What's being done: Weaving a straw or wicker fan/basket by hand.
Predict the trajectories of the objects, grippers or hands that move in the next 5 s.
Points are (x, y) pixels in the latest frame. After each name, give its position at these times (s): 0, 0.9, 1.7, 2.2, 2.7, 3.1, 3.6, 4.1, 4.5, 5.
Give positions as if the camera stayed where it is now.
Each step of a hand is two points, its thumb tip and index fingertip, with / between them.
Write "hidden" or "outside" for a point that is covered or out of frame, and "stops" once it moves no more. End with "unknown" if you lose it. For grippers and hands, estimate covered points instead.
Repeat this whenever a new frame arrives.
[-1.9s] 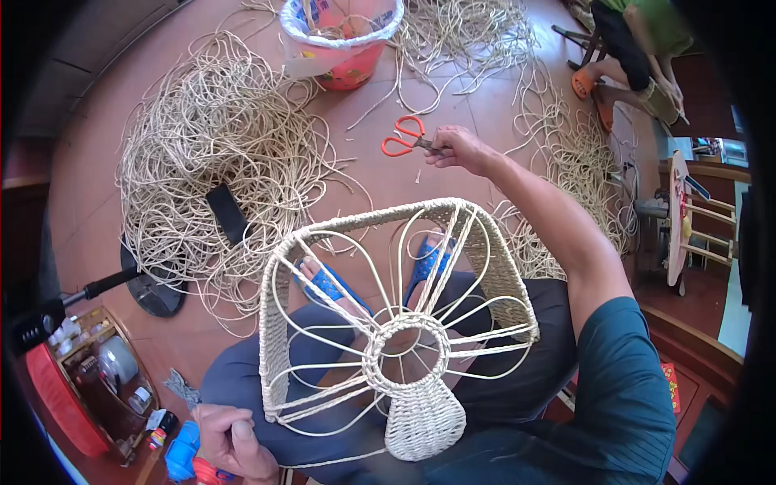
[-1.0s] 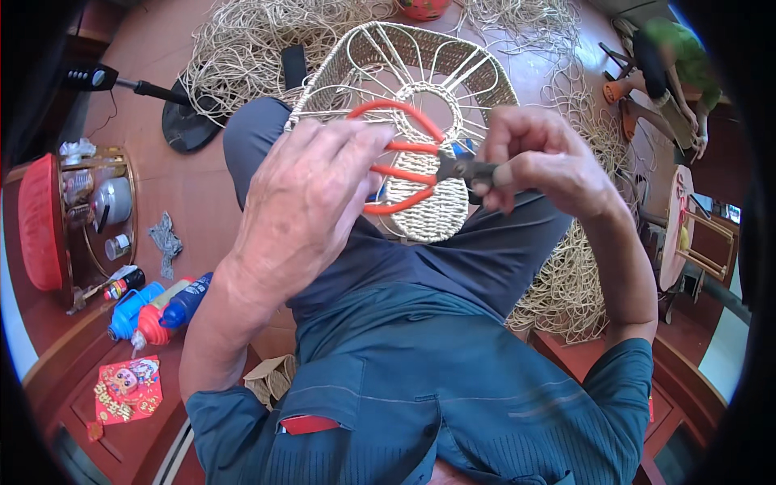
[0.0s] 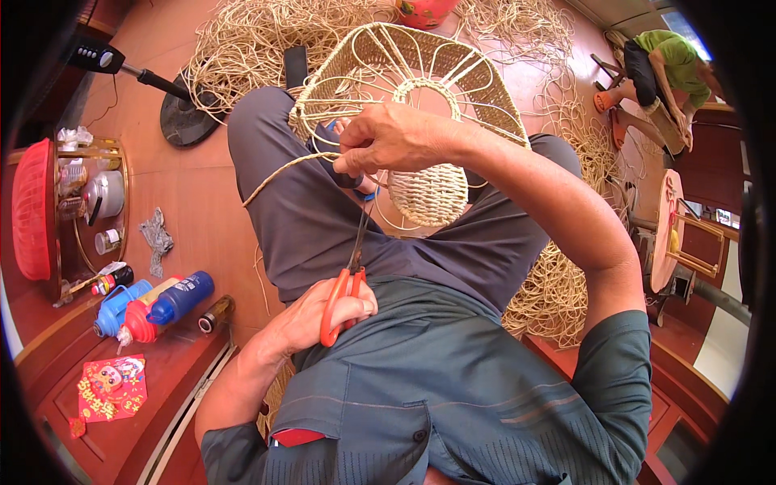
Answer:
red-handled scissors: (352, 279) (385, 248) (356, 249) (348, 232) (338, 244) (221, 202) hidden hidden hidden hidden
partly woven wire-frame basket: (418, 107) (418, 107) (418, 107) (418, 107) (418, 107) (418, 107) (418, 107) (425, 121) stops
shorter straw cord: (291, 164) (290, 152) (290, 130) (273, 127) (313, 29) (603, 113) (500, 184) (496, 175) stops
left hand: (368, 304)/(367, 315) (407, 269)/(415, 273) (381, 266)/(377, 271) (371, 245)/(373, 249) (361, 242)/(368, 253) (244, 193)/(254, 199) (241, 208)/(243, 211) (350, 211)/(343, 196) (372, 191)/(374, 183) (372, 200)/(378, 189)
right hand: (340, 169)/(360, 169) (335, 160)/(357, 164) (325, 151)/(347, 153) (313, 145)/(332, 141) (347, 49)/(339, 61) (584, 123)/(582, 116) (459, 239)/(465, 232) (438, 209)/(422, 198) (420, 199)/(405, 187) (413, 205)/(403, 195)

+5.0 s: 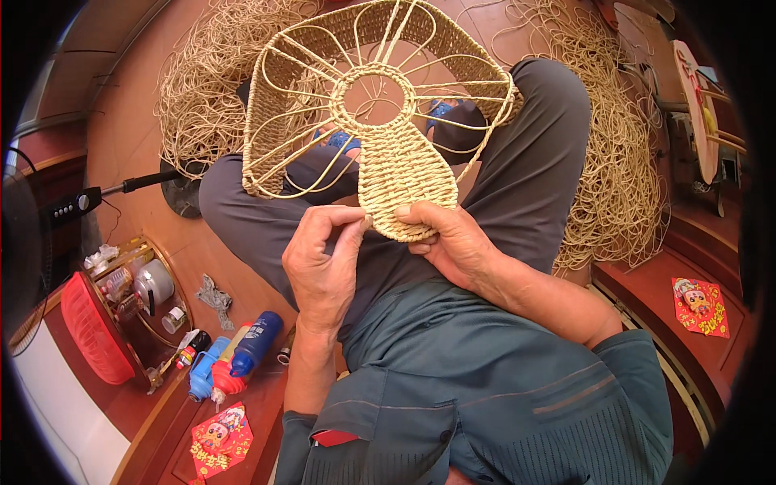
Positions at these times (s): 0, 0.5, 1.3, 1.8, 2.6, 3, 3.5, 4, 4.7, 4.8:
partly woven wire-frame basket: (378, 113) (384, 111) (390, 109) (392, 109) (391, 110) (393, 110) (394, 113) (384, 104) (377, 99) (384, 97)
shorter straw cord: (483, 143) (480, 142) (479, 150) (480, 149) (480, 149) (480, 149) (479, 150) (479, 137) (469, 132) (473, 132)
left hand: (361, 223)/(360, 212) (369, 218)/(367, 211) (373, 227)/(379, 207) (367, 248)/(383, 222) (368, 249)/(383, 216) (383, 234)/(380, 209) (361, 239)/(371, 211) (361, 198)/(369, 208) (367, 187)/(369, 194) (367, 186)/(369, 195)
right hand: (404, 210)/(393, 201) (400, 213)/(393, 204) (400, 214)/(390, 210) (400, 216)/(388, 209) (399, 212)/(389, 210) (403, 216)/(393, 213) (401, 216)/(385, 206) (394, 209)/(386, 196) (388, 202)/(380, 188) (387, 202)/(380, 187)

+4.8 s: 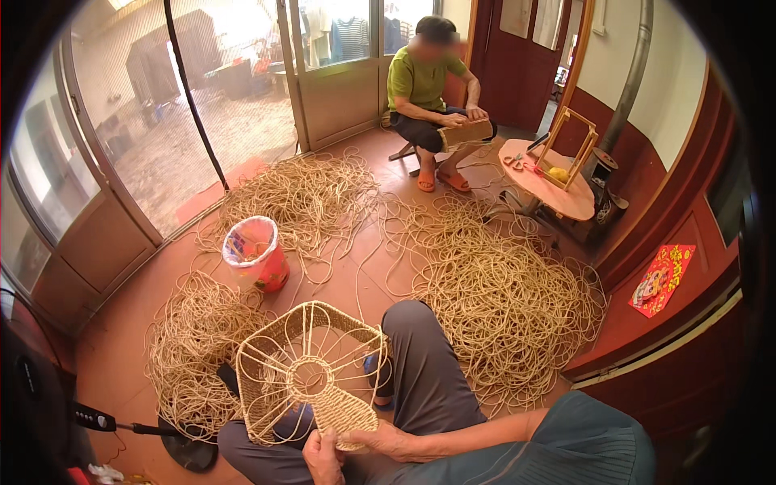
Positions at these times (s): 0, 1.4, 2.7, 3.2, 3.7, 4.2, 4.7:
shorter straw cord: (381, 370) (388, 377) (402, 353) (382, 357) (354, 424) (342, 344) (329, 338)
left hand: (328, 429)/(333, 435) (335, 438)/(349, 449) (331, 445)/(323, 427) (336, 425)/(336, 419) (318, 429)/(322, 438) (274, 424)/(268, 412) (263, 411)/(258, 413)
right hand: (343, 434)/(338, 427) (365, 431)/(367, 433) (396, 382)/(383, 389) (382, 390)/(373, 379) (369, 404)/(365, 398) (350, 382)/(355, 382) (339, 347)/(358, 350)

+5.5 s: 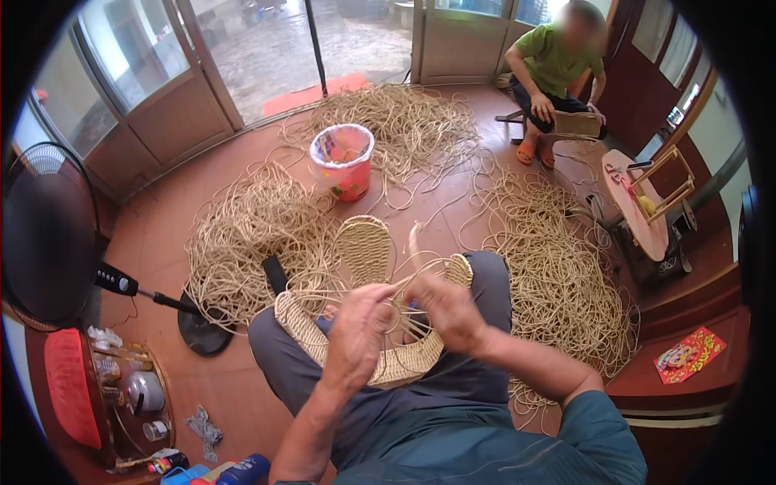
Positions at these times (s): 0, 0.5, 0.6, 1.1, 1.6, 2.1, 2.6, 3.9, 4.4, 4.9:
shorter straw cord: (415, 249) (390, 315) (393, 313) (368, 309) (355, 342) (293, 360) (231, 389) hidden hidden hidden
long straw cord: hidden hidden hidden hidden hidden hidden hidden hidden (490, 288) (498, 320)
left hand: (391, 306)/(389, 294) (387, 365)/(389, 375) (378, 382)/(380, 390) (226, 374)/(235, 380) (183, 403)/(183, 397) (339, 389)/(344, 376) (235, 420)/(237, 424) (222, 373)/(223, 370) (214, 362)/(215, 360) (423, 349)/(418, 323)
right hand: (416, 292)/(409, 294) (398, 362)/(373, 346) (403, 339)/(379, 339) (500, 191)/(489, 203) (510, 199)/(496, 206) (335, 378)/(320, 381) (511, 249)/(501, 246) (503, 309)/(507, 304) (503, 276)/(496, 281) (428, 348)/(430, 340)

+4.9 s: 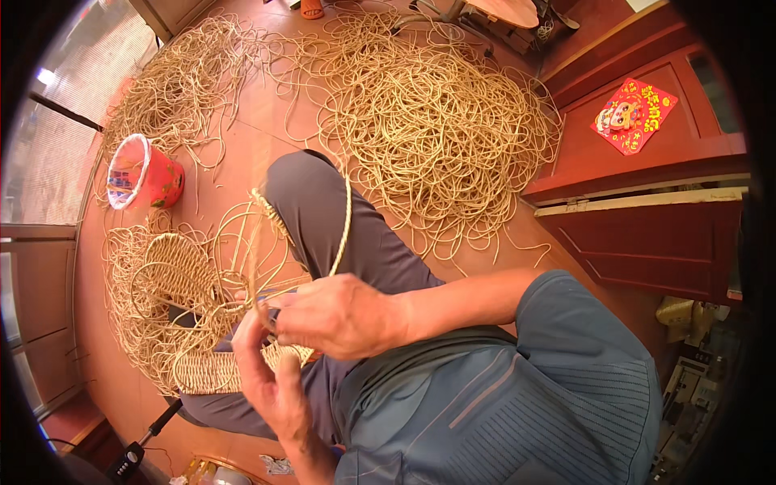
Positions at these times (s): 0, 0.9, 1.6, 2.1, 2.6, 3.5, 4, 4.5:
partly woven wire-frame basket: (218, 303) (218, 303) (218, 303) (218, 303) (218, 303) (218, 303) (230, 307) (238, 299)
long straw cord: (344, 230) (339, 284) (333, 374) (283, 285) (312, 309) (280, 367) (235, 328) (240, 297)
left hand: (278, 347)/(258, 314) (186, 471)/(184, 460) (282, 376)/(277, 352) (195, 477)/(194, 466) (189, 455)/(176, 439) (254, 399)/(229, 388) (238, 329)/(240, 327) (233, 298)/(250, 292)
right hand: (285, 337)/(282, 323) (420, 90)/(421, 82) (281, 338)/(280, 328) (365, 161)/(363, 156) (349, 201)/(344, 192) (304, 335)/(306, 324) (251, 284)/(243, 273) (241, 289)/(246, 276)

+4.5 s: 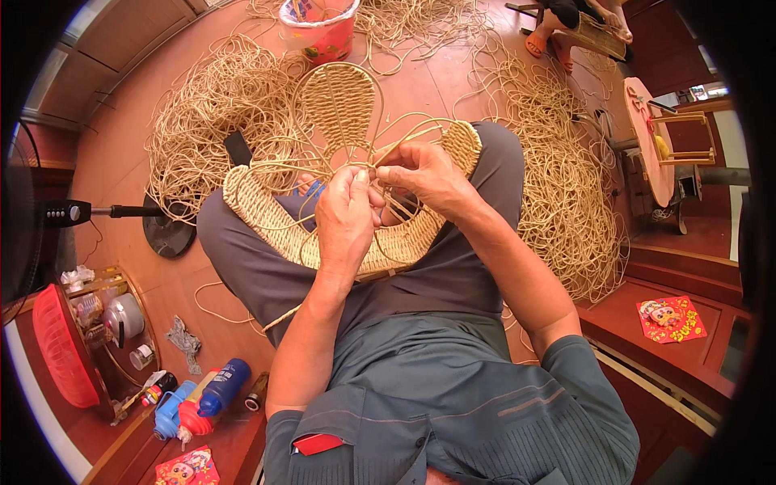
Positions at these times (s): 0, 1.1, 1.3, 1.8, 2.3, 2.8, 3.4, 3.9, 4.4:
long straw cord: (364, 176) (365, 176) (360, 176) (352, 166) (344, 168) (349, 164) (327, 151) (321, 182) (320, 183)
left hand: (363, 171)/(375, 180) (367, 175)/(370, 162) (366, 175)/(368, 169) (349, 172)/(350, 165) (354, 171)/(350, 171) (351, 153)/(346, 154) (350, 198)/(353, 187) (356, 193)/(355, 168) (381, 190)/(367, 173)
right hand: (377, 171)/(379, 167) (369, 179)/(364, 174) (372, 176)/(367, 173) (362, 168)/(362, 171) (361, 166)/(361, 170) (357, 163)/(362, 169) (360, 158)/(364, 151) (365, 161)/(363, 170) (374, 172)/(373, 181)

